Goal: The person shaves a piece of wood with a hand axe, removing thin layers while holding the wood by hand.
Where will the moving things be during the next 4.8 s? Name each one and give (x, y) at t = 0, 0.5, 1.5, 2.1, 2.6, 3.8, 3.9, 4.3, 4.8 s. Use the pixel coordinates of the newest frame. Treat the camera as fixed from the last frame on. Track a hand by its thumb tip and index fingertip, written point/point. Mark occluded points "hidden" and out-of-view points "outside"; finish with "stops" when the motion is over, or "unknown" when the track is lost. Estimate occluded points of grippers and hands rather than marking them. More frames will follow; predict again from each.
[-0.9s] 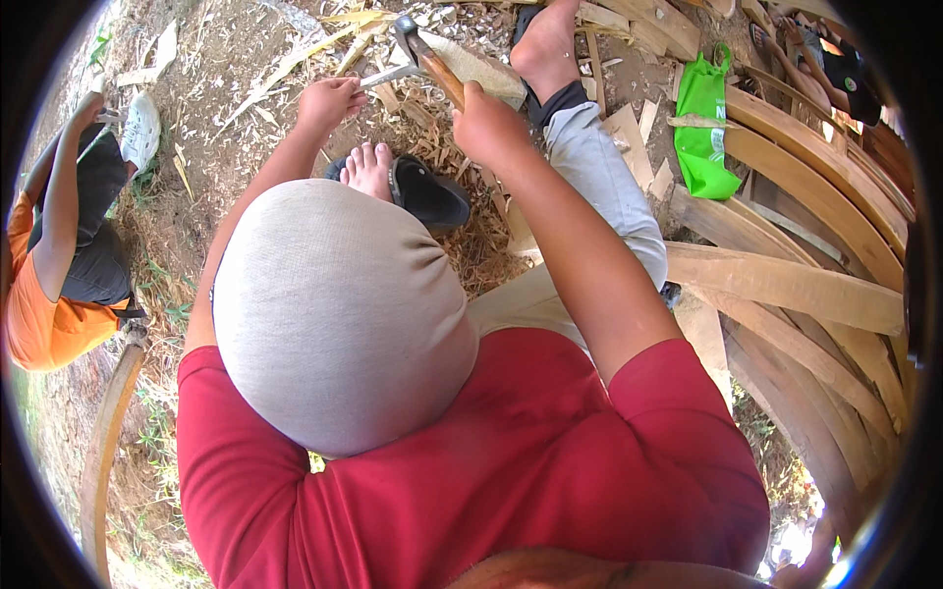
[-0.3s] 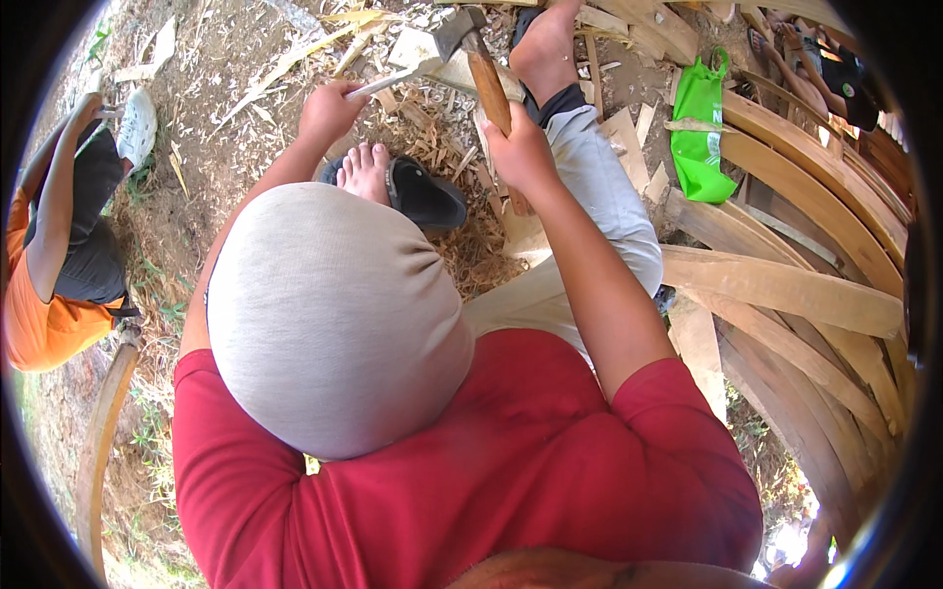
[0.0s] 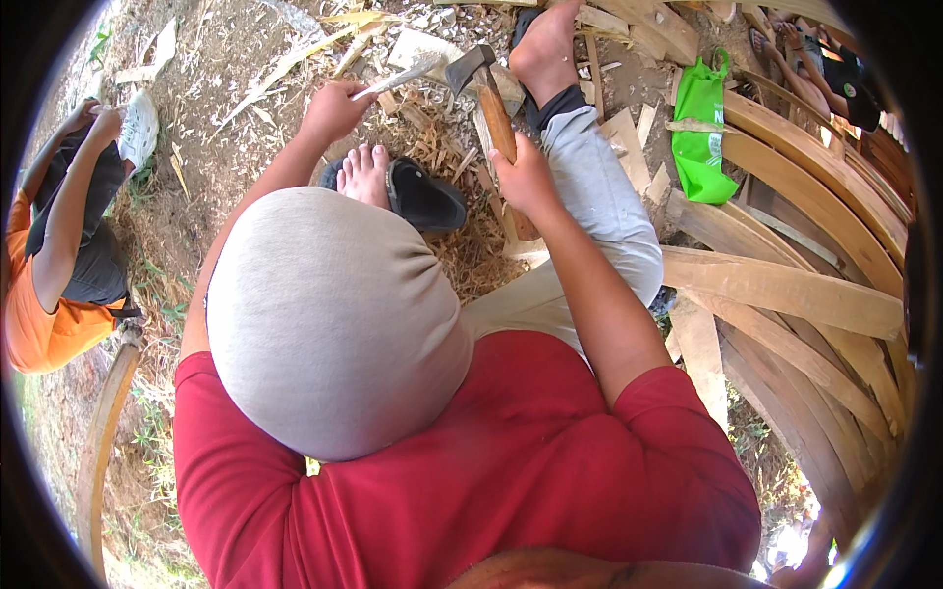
hand axe with wooden handle: (494, 107) (492, 85) (459, 80) (507, 59) (455, 74) (451, 63) (446, 58) (456, 51) (453, 53)
thin pale wooden stick: (395, 80) (395, 83) (441, 96) (430, 51) (394, 67) (412, 49) stops
left hand: (375, 98)/(364, 96) (380, 108)/(373, 106) (380, 80)/(395, 61) (384, 60)/(378, 61) (375, 72)/(373, 74) (393, 61)/(393, 63) stops
right hand: (492, 152)/(504, 143) (478, 125)/(489, 123) (447, 112)/(446, 107) (505, 87)/(520, 83) (458, 107)/(477, 108) (461, 98)/(482, 94) (460, 92)/(479, 86) stops

